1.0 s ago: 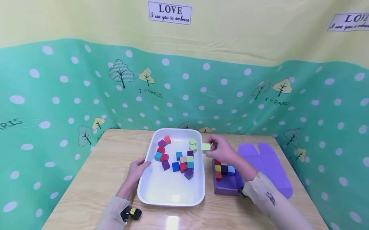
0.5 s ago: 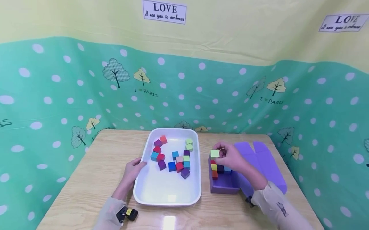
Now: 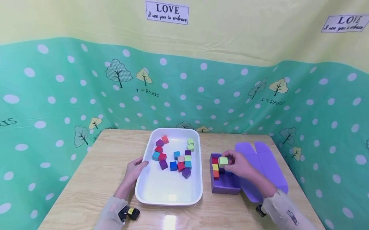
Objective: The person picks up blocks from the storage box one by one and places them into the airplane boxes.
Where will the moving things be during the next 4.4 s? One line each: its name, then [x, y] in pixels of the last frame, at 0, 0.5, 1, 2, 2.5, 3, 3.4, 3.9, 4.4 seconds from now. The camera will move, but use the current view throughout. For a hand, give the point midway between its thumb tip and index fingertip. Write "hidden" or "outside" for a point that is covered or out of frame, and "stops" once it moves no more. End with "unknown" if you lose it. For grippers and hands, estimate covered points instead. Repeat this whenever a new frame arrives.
light green block: [223, 161] [224, 168] [224, 171] stops
right hand: [222, 164] [224, 171] [223, 174] [221, 177] [220, 177] [218, 174] [193, 156] [162, 142] [162, 145]

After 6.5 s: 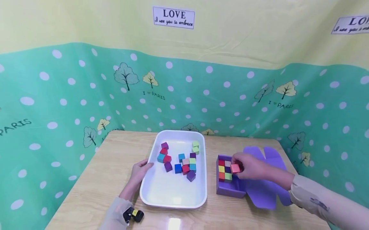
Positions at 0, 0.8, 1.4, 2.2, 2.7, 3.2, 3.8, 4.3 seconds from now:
coral orange block: [235, 168] [236, 172] [237, 176] [235, 177] stops
right hand: [234, 173] [235, 176] [237, 179] [234, 180] [234, 182] [233, 182] [195, 170] [157, 144]

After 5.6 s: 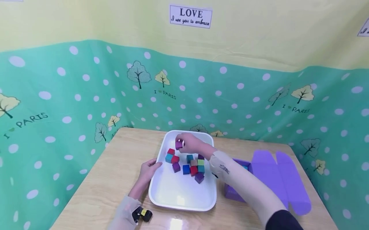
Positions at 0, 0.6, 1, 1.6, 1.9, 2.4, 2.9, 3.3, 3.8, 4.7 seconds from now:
purple block: [179, 145] [213, 156] [231, 166] [236, 177] [235, 179] [232, 181] [232, 184] [232, 186] [232, 186] hidden
right hand: [175, 148] [209, 159] [229, 169] [235, 181] [234, 183] [232, 185] [233, 188] [232, 189] [232, 189] [184, 156]

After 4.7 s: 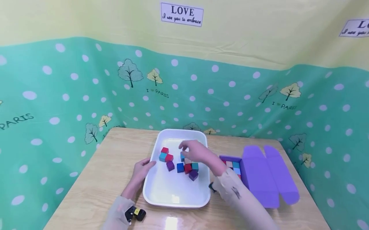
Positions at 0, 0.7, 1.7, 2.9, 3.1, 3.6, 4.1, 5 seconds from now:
red block: [165, 150] [164, 150] [175, 144] [228, 162] [233, 167] [237, 175] [235, 180] [232, 182]
right hand: [177, 154] [162, 151] [173, 148] [225, 166] [231, 171] [234, 179] [234, 184] [232, 185]

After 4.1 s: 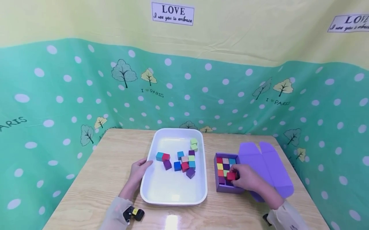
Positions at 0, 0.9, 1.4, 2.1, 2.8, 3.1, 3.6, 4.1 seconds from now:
teal block: [160, 156] [160, 156] [160, 156] [160, 156] [158, 157] [157, 158] [164, 139] [204, 142]
right hand: [230, 180] [228, 182] [227, 183] [183, 161] [156, 158] [156, 159] [161, 142] [201, 145]

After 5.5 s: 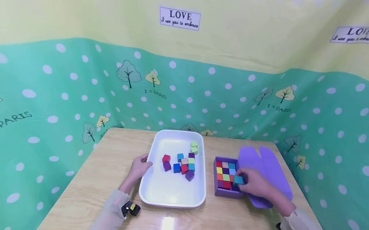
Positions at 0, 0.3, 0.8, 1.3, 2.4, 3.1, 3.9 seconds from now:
right hand: [236, 183] [235, 185] [234, 186] [234, 187] [232, 186] [185, 165] [164, 159]

